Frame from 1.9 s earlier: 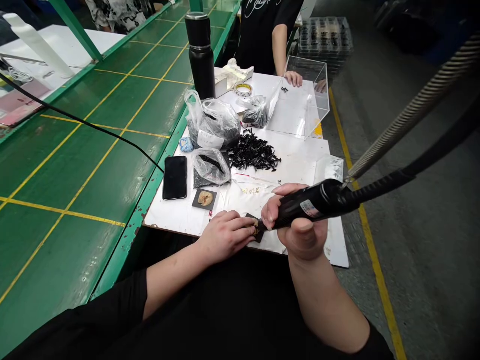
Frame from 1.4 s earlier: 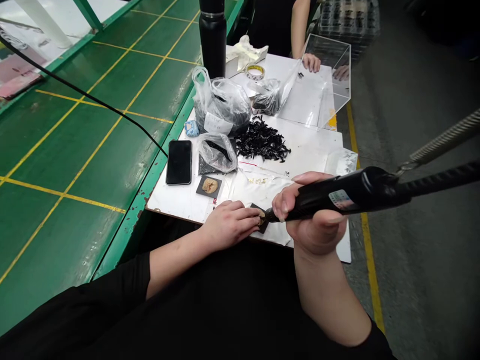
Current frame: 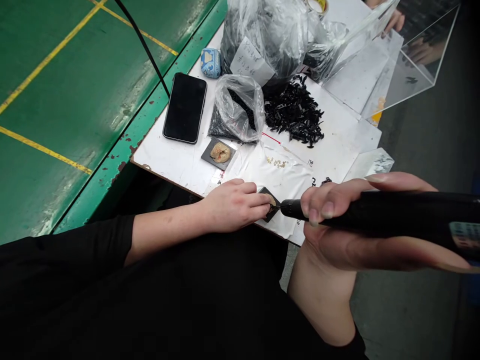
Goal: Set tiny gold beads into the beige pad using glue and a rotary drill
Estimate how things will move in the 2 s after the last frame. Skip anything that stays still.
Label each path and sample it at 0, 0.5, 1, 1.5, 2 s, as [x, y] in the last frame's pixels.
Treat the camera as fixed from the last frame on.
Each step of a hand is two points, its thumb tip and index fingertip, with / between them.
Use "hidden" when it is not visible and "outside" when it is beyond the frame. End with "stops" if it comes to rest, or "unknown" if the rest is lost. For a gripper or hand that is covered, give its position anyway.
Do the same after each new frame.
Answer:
black electric rotary drill: [401, 215] [395, 227] [392, 225] [459, 96] [459, 96]
beige pad on black square base: [268, 203] [267, 204] [266, 205] [267, 205] [287, 210]
left hand: [264, 212]/[266, 209] [263, 212]/[265, 209] [262, 212]/[264, 209] [264, 214]/[267, 209] [254, 132]/[251, 130]
right hand: [453, 258]/[368, 182] [351, 232]/[346, 201] [347, 232]/[337, 207] [281, 205]/[284, 194] [384, 146]/[373, 142]

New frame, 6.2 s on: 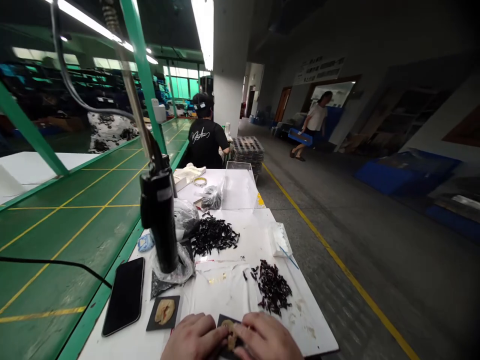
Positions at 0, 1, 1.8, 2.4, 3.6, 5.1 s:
thin blue glue applicator stick: [289, 259] [312, 274] [266, 322] [285, 302] [292, 260] [292, 260]
small black plastic piece: hidden hidden hidden hidden [224, 253] [234, 335]
left hand: [224, 340]/[227, 332] [216, 330]/[222, 332] [219, 341]/[230, 329] [218, 341]/[230, 330] [221, 337]/[213, 342] [221, 337]/[222, 335]

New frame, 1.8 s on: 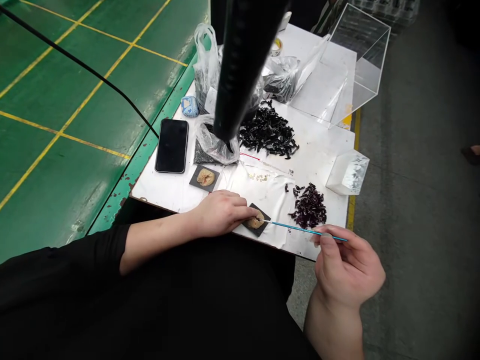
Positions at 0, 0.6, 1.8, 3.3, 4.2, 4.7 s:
thin blue glue applicator stick: [306, 231] [344, 230] [361, 198] stops
small black plastic piece: hidden hidden [271, 156] [261, 220] stops
left hand: [247, 217]/[258, 214] [245, 217]/[257, 215] [252, 217]/[242, 215] [253, 218]/[251, 216] [253, 228]/[253, 224] [250, 226]/[250, 223]
right hand: [319, 234]/[329, 231] [362, 236]/[374, 238] [273, 157]/[273, 157] [270, 222]/[266, 221] [266, 225]/[262, 222] [276, 207]/[273, 204]

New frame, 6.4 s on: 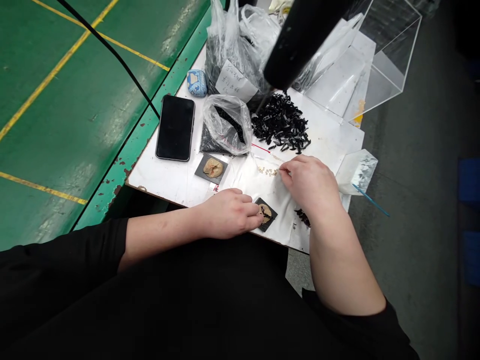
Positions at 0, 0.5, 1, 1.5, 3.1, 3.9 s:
black electric rotary drill: [304, 40] [304, 40] [304, 40] [304, 40] [308, 49] [381, 231]
right hand: [283, 170]/[280, 171] [287, 180]/[283, 181] [273, 219]/[268, 217] [275, 225]/[266, 218] unknown

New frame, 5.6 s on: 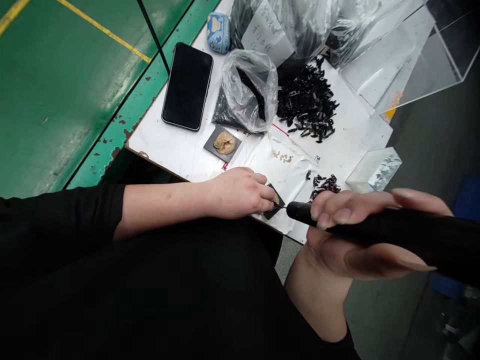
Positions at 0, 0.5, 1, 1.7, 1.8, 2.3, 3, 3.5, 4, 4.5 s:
thin blue glue applicator stick: hidden [392, 198] [392, 198] [392, 198] [392, 198] [392, 198] [392, 198] [392, 198] [402, 203] [383, 209]
small dark red plastic piece: hidden hidden [378, 181] [320, 174] [320, 174] [278, 199] hidden hidden hidden hidden
left hand: [264, 207]/[268, 211] [278, 192]/[284, 183] [261, 97]/[249, 100] [258, 88]/[253, 95] [258, 107]/[250, 116] [264, 200]/[267, 200] [259, 209]/[261, 208] [268, 215]/[271, 214] [267, 212]/[274, 214] [261, 208]/[264, 209]
right hand: [391, 254]/[375, 181] [294, 202]/[286, 206] outside [315, 178]/[307, 179] [315, 178]/[307, 178] [283, 201]/[275, 199] [348, 219]/[343, 214] [448, 248]/[450, 245] [403, 210]/[413, 203] unknown

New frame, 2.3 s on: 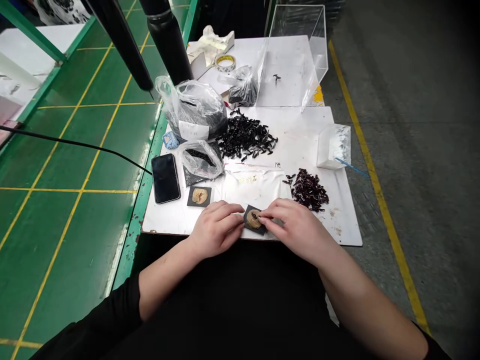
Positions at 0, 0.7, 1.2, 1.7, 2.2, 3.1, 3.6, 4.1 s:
thin blue glue applicator stick: [350, 166] [350, 166] [350, 166] [359, 166] [339, 182] [300, 213] [298, 215] [305, 215]
left hand: [242, 224]/[244, 223] [247, 232]/[250, 230] [254, 235]/[258, 232] [251, 232]/[258, 230] [247, 231]/[251, 230] stops
right hand: [262, 216]/[257, 217] [311, 207]/[308, 204] [415, 187]/[420, 182] [362, 172]/[368, 161] unknown

